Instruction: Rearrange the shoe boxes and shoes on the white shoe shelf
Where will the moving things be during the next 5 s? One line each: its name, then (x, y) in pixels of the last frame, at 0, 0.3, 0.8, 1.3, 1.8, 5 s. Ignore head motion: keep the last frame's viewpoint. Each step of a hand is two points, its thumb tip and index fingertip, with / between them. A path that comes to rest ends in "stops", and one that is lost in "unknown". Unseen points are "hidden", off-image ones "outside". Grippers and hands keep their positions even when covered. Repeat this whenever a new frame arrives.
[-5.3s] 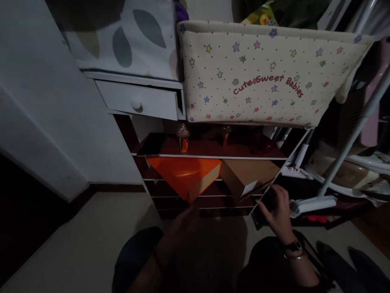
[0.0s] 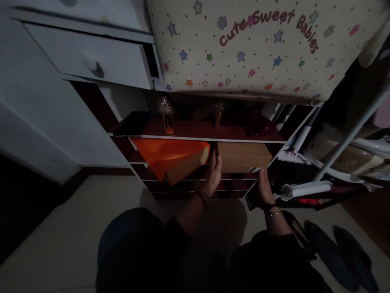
orange shoe box: (172, 159) (172, 159) (172, 159) (172, 159) (172, 159) (165, 214)
left hand: (219, 157)/(217, 150) (221, 157)/(218, 150) (220, 157)/(217, 150) (219, 161)/(214, 154) (172, 186)/(174, 180) unknown
right hand: (264, 169)/(261, 160) (265, 169)/(263, 160) (266, 170)/(264, 161) (270, 173)/(273, 168) (207, 190)/(219, 170) (184, 268)/(203, 240)

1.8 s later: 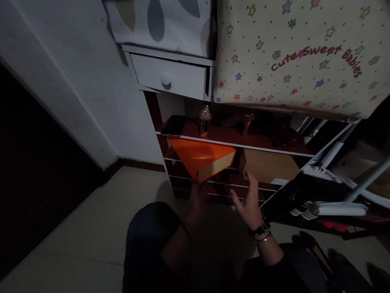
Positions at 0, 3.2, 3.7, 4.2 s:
orange shoe box: (202, 158) (200, 203) (206, 199) (207, 199)
right hand: (234, 189)/(246, 172) (214, 253)/(235, 230) (234, 229)/(249, 208) (239, 219)/(249, 204)

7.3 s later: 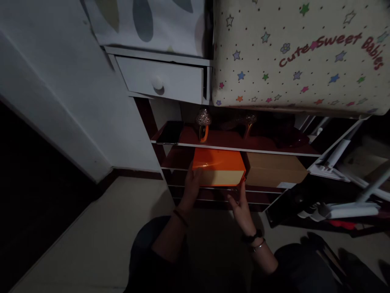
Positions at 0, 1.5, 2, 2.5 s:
brown UGG shoe box: (274, 170) (272, 169) (267, 169) (266, 169)
right hand: (229, 194)/(243, 179) (298, 173)/(290, 175) (295, 169)/(287, 166) (294, 168)/(285, 166)

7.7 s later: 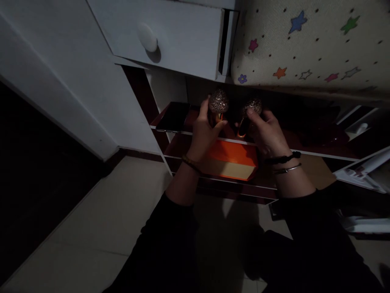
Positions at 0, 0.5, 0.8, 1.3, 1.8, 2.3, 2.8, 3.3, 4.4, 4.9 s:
dark red high-heeled shoe: hidden hidden hidden (311, 129) (313, 123) (287, 118) (281, 119) stops
dark red high-heeled shoe: (329, 133) (329, 133) (329, 133) (329, 133) (329, 133) (329, 133) (327, 130) (324, 126) (304, 123) (302, 124)
right hand: (248, 108)/(250, 107) (247, 109)/(247, 104) (271, 127)/(280, 111) (375, 151)/(384, 147) (372, 155)/(369, 154) (365, 155)/(366, 154) unknown

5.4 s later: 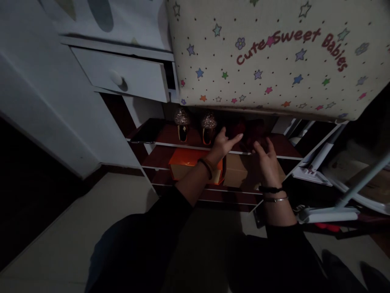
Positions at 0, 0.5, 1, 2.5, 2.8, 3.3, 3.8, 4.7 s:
dark red high-heeled shoe: (257, 132) (257, 132) (257, 132) (257, 132) (257, 132) (265, 134) (258, 136) hidden
left hand: (244, 135)/(235, 126) (220, 172)/(215, 157) (185, 223)/(189, 152) (189, 214)/(185, 219) (189, 223)/(192, 215) (186, 219)/(191, 208) (184, 215)/(188, 205) (175, 214)/(180, 203)
right hand: (255, 142)/(263, 135) (243, 166)/(242, 160) (248, 206)/(268, 158) (226, 212)/(230, 222) (220, 212)/(224, 221) (256, 142)/(261, 130) (227, 155)/(219, 141) (189, 156)/(167, 140)

